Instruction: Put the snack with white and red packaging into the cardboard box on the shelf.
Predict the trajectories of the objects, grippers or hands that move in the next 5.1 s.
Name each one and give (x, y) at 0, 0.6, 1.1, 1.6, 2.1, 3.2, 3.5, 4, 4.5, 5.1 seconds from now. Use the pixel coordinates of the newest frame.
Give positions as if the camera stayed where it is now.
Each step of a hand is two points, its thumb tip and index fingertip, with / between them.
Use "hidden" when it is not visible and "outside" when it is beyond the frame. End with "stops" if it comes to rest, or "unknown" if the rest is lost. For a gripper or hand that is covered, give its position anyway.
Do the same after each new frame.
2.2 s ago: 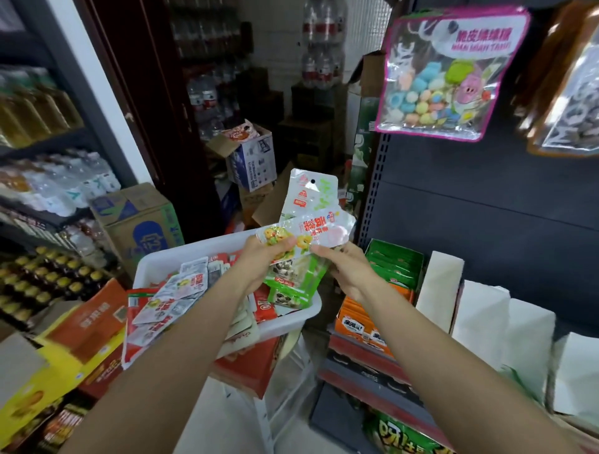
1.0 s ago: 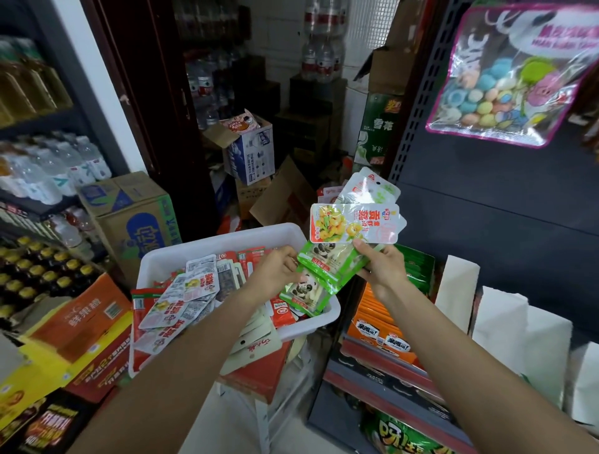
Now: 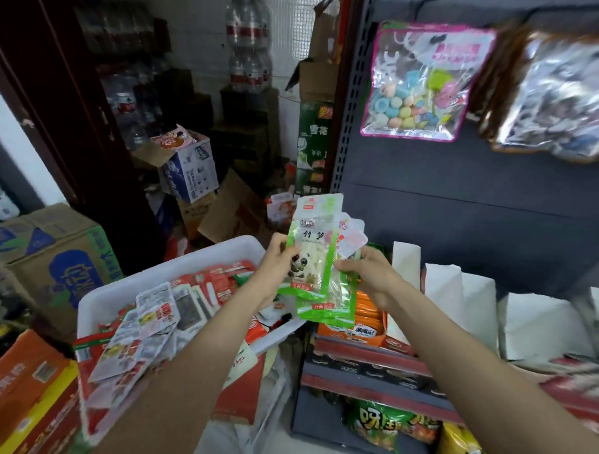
bunch of green and white snack packets: (329, 286) (515, 314) outside outside outside outside outside outside outside outside
green panda snack packet: (312, 245) (471, 291) (556, 305) (551, 299) (553, 293) hidden hidden hidden hidden hidden
white and red snack packet: (348, 240) (531, 277) outside outside outside hidden hidden hidden hidden hidden
left hand: (299, 244)/(294, 247) (469, 282)/(429, 267) (546, 301)/(544, 299) (548, 298)/(530, 295) (537, 286)/(529, 282) (587, 278)/(581, 273) outside outside outside outside
right hand: (333, 267)/(339, 261) (504, 295)/(523, 297) (596, 312)/outside outside outside outside outside outside outside outside

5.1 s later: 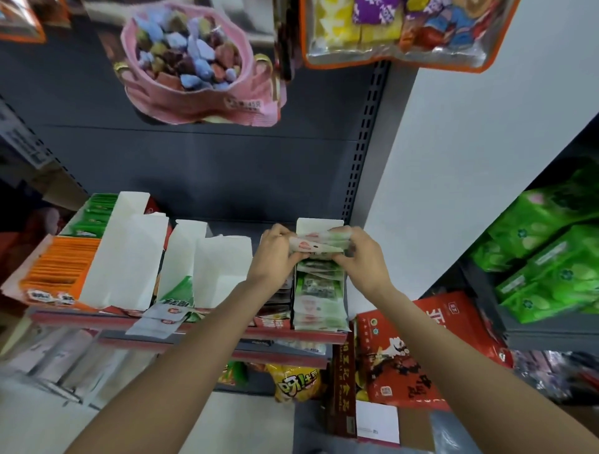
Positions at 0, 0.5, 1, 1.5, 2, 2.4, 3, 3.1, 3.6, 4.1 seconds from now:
left hand: (305, 250)/(300, 234) (306, 243)/(313, 234) (288, 255)/(294, 230) outside outside outside outside outside outside outside
right hand: (336, 254)/(328, 236) (342, 256)/(325, 244) (311, 251)/(310, 222) outside outside outside outside outside outside outside

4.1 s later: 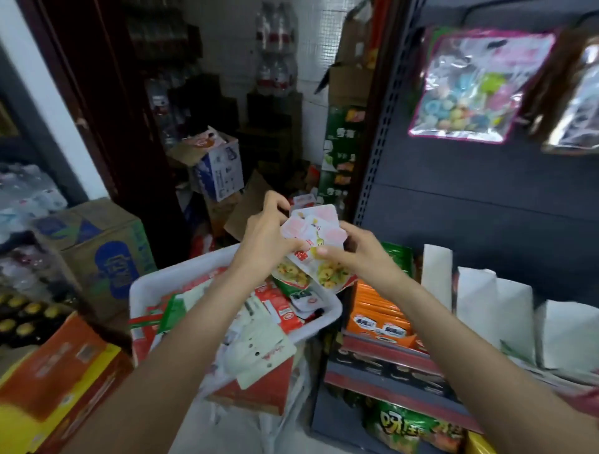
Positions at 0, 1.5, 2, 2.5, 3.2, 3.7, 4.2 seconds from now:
bunch of white and red snack packets: (316, 245) outside outside outside hidden hidden hidden
pair of white and red snack packets: hidden hidden hidden hidden hidden (198, 347) (131, 332)
cream and red enoki snack packet: hidden hidden hidden hidden hidden (239, 353) (215, 330)
left hand: (308, 246)/(290, 211) outside outside outside (238, 336)/(233, 316) (178, 370)/(191, 348) (89, 332)/(93, 331)
right hand: (318, 243)/(314, 236) outside outside outside (305, 333)/(294, 302) (235, 363)/(228, 318) (212, 358)/(225, 336)

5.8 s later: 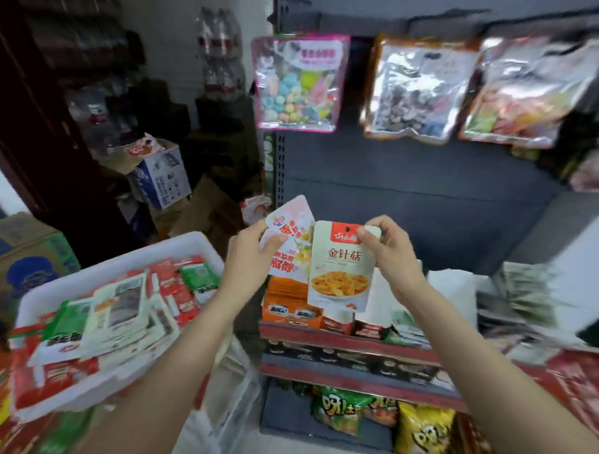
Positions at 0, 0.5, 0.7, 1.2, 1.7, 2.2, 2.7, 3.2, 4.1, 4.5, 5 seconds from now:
pair of white and red snack packets: (290, 239) (434, 266) (438, 273) (445, 277) (451, 279) (443, 281) (438, 279) (495, 265) (503, 271) (495, 285) hidden
cream and red enoki snack packet: (343, 266) (481, 302) (475, 313) (480, 329) (457, 339) (461, 328) stops
left hand: (283, 230)/(285, 225) (418, 255)/(415, 263) (427, 261)/(423, 265) (435, 263)/(427, 260) (440, 264)/(430, 261) (432, 265)/(422, 260) (425, 266)/(418, 263) (490, 261)/(489, 258) (493, 259)/(484, 264) (487, 275)/(491, 273) (472, 260)/(472, 256)
right hand: (357, 226)/(364, 234) (496, 275)/(495, 276) (485, 290)/(480, 290) (495, 321)/(507, 316) (471, 335)/(463, 330) (484, 320)/(461, 309) (462, 312)/(454, 289) (494, 282)/(492, 281) (510, 276)/(520, 279) (510, 280)/(503, 287) (492, 263)/(482, 251)

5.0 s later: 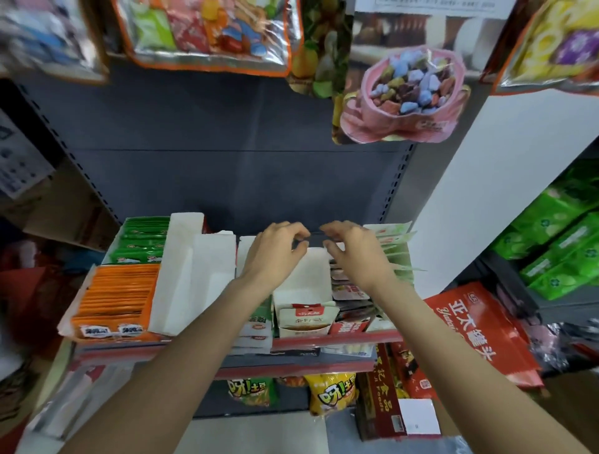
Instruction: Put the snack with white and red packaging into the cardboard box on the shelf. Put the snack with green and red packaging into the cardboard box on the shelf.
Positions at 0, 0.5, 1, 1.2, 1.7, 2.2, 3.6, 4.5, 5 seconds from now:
cream and red enoki snack packet: hidden outside outside outside outside outside (298, 267) (305, 304) hidden
left hand: (304, 239)/(308, 232) outside outside outside outside outside (277, 252)/(276, 251) (292, 297)/(295, 296) (186, 253)/(194, 248)
right hand: (327, 239)/(320, 224) outside outside outside outside outside (309, 280)/(309, 270) (316, 296)/(312, 301) (232, 261)/(217, 256)

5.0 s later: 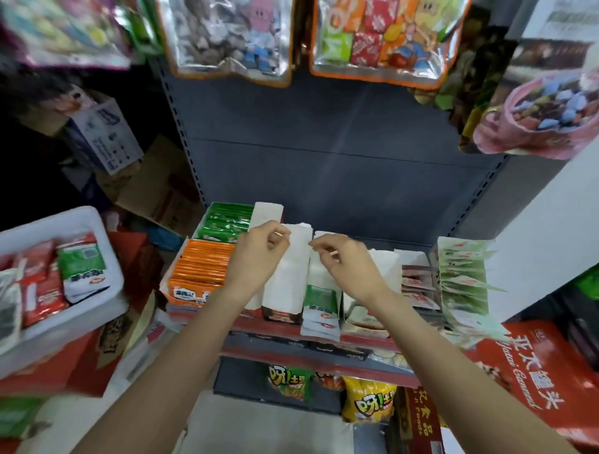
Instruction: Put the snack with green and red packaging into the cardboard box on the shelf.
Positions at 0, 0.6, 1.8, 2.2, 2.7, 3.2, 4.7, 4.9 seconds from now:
stack of cream and red enoki snack packets: hidden outside outside outside (2, 263) (86, 239) (382, 282) (380, 291)
left hand: (285, 236)/(291, 233) outside outside outside outside (47, 278)/(65, 252) (364, 290)/(362, 273) (366, 284)/(366, 280)
right hand: (323, 249)/(309, 243) outside/(8, 278) outside outside (25, 239)/(12, 230) (98, 238)/(106, 228) (393, 289)/(390, 277) (392, 300)/(385, 294)

